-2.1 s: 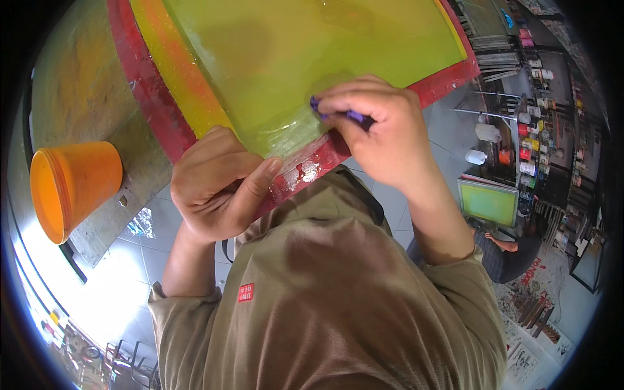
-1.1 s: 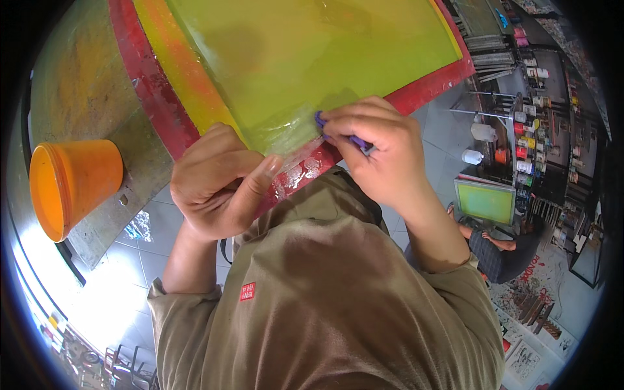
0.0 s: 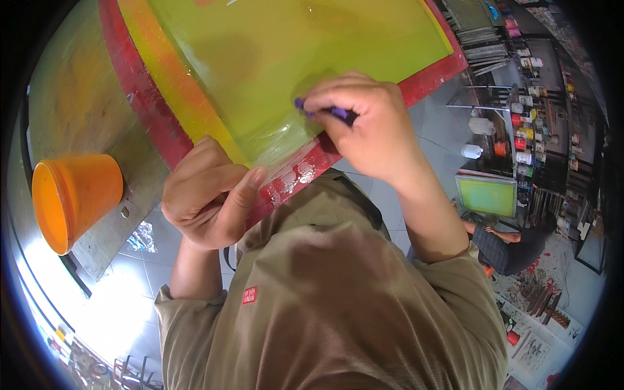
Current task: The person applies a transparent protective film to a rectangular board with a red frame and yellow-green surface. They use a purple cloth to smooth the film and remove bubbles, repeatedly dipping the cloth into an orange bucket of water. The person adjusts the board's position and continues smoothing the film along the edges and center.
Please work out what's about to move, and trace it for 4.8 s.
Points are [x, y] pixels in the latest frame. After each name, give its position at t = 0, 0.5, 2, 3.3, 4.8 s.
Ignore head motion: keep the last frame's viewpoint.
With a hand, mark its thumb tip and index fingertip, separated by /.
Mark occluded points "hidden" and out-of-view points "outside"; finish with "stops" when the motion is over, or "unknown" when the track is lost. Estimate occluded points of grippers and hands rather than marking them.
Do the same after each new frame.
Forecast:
purple cloth: [327, 111] [368, 113] [409, 65] [316, 111] [316, 135]
right hand: [323, 116]/[314, 108] [363, 126]/[346, 98] [403, 76]/[406, 34] [344, 125]/[323, 112] [336, 139]/[322, 124]

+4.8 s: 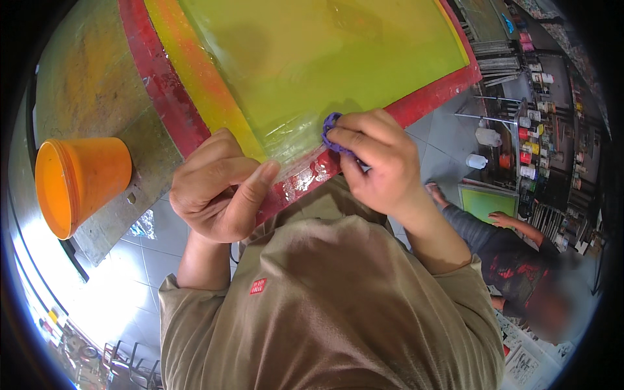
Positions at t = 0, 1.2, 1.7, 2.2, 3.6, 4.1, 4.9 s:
purple cloth: [334, 135] [365, 65] [359, 73] [364, 72] [363, 71] [365, 69] [317, 116]
strip of clear film: [291, 148] [254, 167] [277, 159] [284, 160] [281, 166] [271, 164] [278, 155]
left hand: [272, 167]/[261, 176] [123, 237]/[105, 223] [308, 145]/[281, 178] [301, 147]/[293, 176] [276, 167]/[267, 193] [263, 165]/[254, 193] [268, 164]/[251, 186]
right hand: [353, 140]/[342, 124] [362, 67]/[353, 44] [346, 87]/[337, 50] [351, 89]/[342, 51] [356, 83]/[339, 50] [354, 82]/[342, 47] [335, 125]/[322, 113]

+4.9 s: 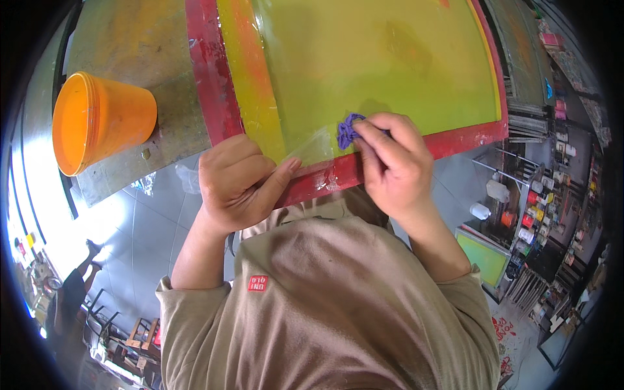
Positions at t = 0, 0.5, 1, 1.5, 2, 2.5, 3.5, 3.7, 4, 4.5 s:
purple cloth: [350, 131] [338, 149] [328, 138] [326, 117] [325, 142] [380, 148] [353, 148] [363, 144] [344, 151] [334, 168]
left hand: [292, 162]/[270, 178] [291, 163]/[268, 180] [285, 163]/[262, 181] [282, 164]/[260, 182] stops
right hand: [364, 144]/[356, 130] [354, 153]/[339, 143] [343, 152]/[332, 144] [345, 149]/[331, 143] [346, 150]/[333, 143] [402, 173]/[402, 146] [338, 150]/[341, 138] [340, 142]/[342, 135] [320, 130]/[343, 148] [317, 127]/[342, 171]

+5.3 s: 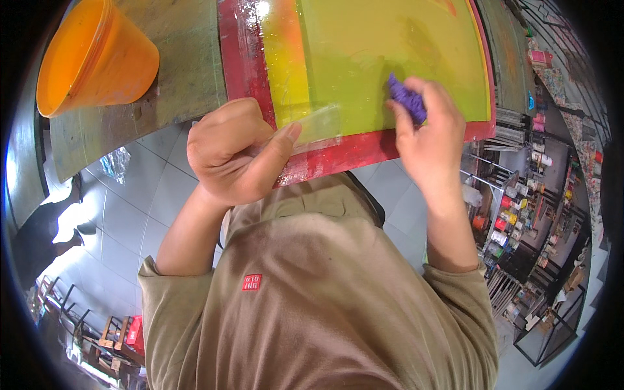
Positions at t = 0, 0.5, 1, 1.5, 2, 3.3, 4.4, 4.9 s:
purple cloth: [408, 100] [388, 132] [346, 77] [360, 120] [384, 122] [347, 127] [386, 97] [387, 95]
strip of clear film: [308, 131] [305, 131] [301, 130] [297, 131] [295, 132] [277, 132] [246, 141] [249, 137]
left hand: [287, 129]/[265, 152] [279, 133]/[259, 151] [273, 136]/[253, 151] [266, 138]/[245, 153] [263, 138]/[242, 154] [235, 136]/[210, 153] [203, 139]/[190, 161] [203, 145]/[185, 167]
right hand: [400, 104]/[401, 78] [379, 138]/[382, 122] [352, 86]/[340, 68] [365, 133]/[356, 113] [379, 129]/[380, 107] [358, 139]/[354, 118] [376, 98]/[384, 82] [380, 98]/[387, 81]

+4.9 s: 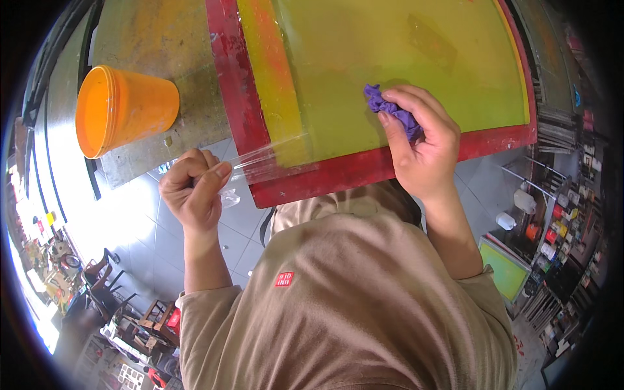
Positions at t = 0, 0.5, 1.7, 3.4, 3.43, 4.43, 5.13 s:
purple cloth: [392, 109] [394, 110] hidden [396, 116] [397, 117] [407, 106] [406, 111]
strip of clear film: [261, 159] [247, 169] [229, 176] [133, 247] [136, 252] hidden [106, 42]
left hand: [222, 168]/[207, 187] [210, 176]/[197, 194] [183, 189]/[177, 203] [116, 242]/[116, 243] [111, 247]/[111, 246] unknown

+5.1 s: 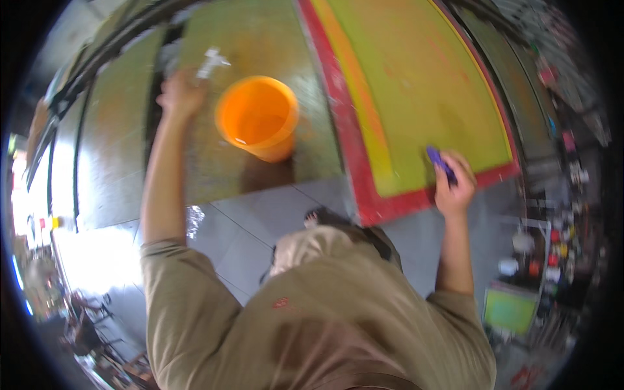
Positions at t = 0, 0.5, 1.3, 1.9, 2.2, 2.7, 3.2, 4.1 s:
purple cloth: [441, 164] [383, 173] [373, 189] [431, 163] [465, 159] [492, 158] [466, 166] [431, 154]
left hand: [200, 82]/[190, 72] [252, 213]/[245, 203] [342, 220]/[339, 208] [397, 203]/[367, 176] [382, 195]/[362, 178] [350, 198]/[341, 181] [436, 189]/[428, 157] [446, 166]/[440, 145]
right hand: [441, 165]/[444, 155] [387, 192]/[380, 183] [388, 203]/[381, 208] [438, 179]/[431, 177] [464, 171]/[463, 167] [497, 169]/[499, 160] [471, 170]/[470, 161] [433, 157]/[418, 135]

